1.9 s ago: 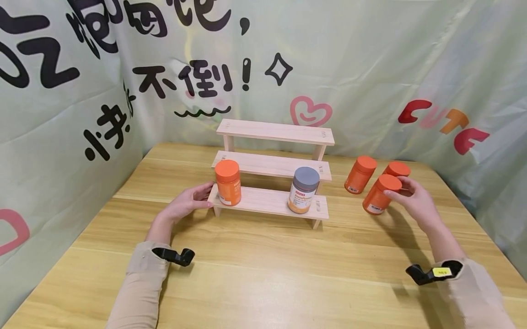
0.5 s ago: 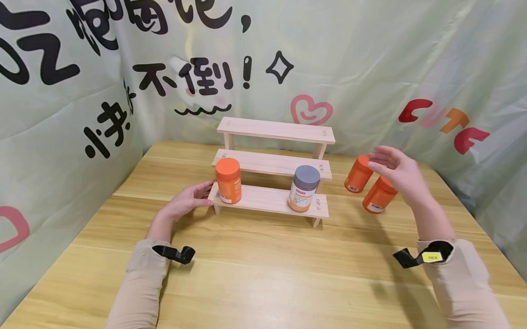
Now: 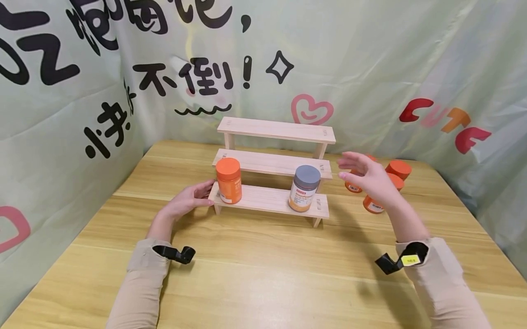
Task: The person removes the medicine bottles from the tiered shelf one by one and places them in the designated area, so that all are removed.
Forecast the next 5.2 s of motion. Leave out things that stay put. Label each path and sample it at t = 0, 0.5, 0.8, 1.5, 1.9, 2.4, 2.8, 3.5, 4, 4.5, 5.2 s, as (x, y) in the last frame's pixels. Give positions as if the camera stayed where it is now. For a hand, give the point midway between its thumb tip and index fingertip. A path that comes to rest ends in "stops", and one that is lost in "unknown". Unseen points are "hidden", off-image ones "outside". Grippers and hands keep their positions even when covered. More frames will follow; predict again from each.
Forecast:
gray-capped medicine bottle with white label: (304, 189) (304, 189) (304, 189) (304, 189) (306, 190) (320, 190) (340, 190) (366, 199) (374, 208) (377, 213) (378, 212)
right hand: (345, 163) (326, 174) (319, 176) (310, 180) (312, 181) (328, 180) (349, 180) (376, 192) (386, 199) (389, 204) (391, 204)

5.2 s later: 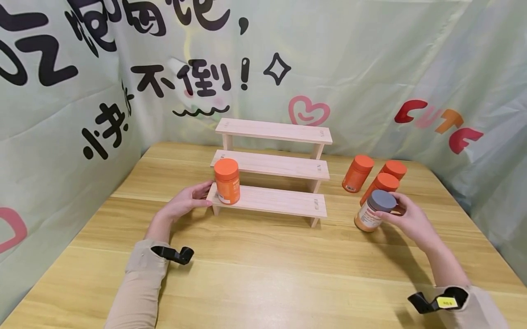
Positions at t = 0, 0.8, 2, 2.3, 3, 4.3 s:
right hand: (387, 203) (391, 185) (314, 156) (294, 156) (258, 162) (231, 176)

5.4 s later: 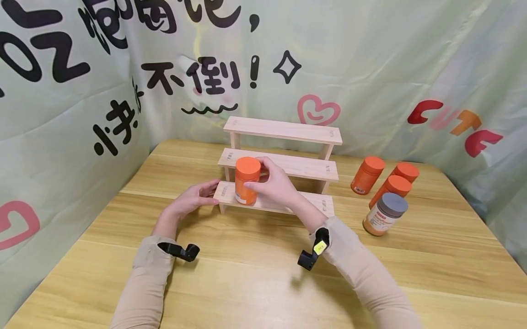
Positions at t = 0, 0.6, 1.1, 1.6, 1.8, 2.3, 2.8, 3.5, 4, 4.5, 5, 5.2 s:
orange medicine bottle: (247, 181) (264, 183) (281, 188) (300, 192) (306, 193) (330, 194) (363, 188) (418, 177) (444, 186) (445, 200) (434, 211) (429, 214)
right hand: (251, 174) (268, 175) (285, 180) (306, 184) (312, 186) (339, 187) (374, 181) (433, 169) (461, 178) (462, 194) (449, 206) (443, 209)

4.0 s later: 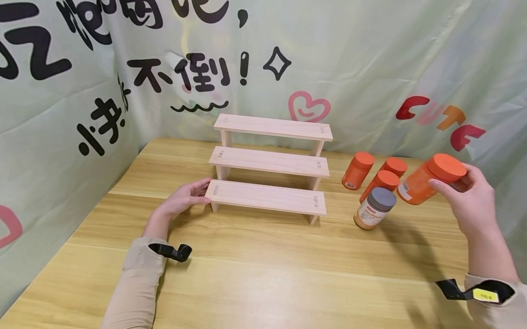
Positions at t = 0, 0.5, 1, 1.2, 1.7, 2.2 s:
orange medicine bottle: (431, 180) (432, 194) (422, 205) (417, 208) (410, 212) (409, 212)
right hand: (447, 172) (448, 188) (436, 199) (430, 202) (423, 208) (422, 207)

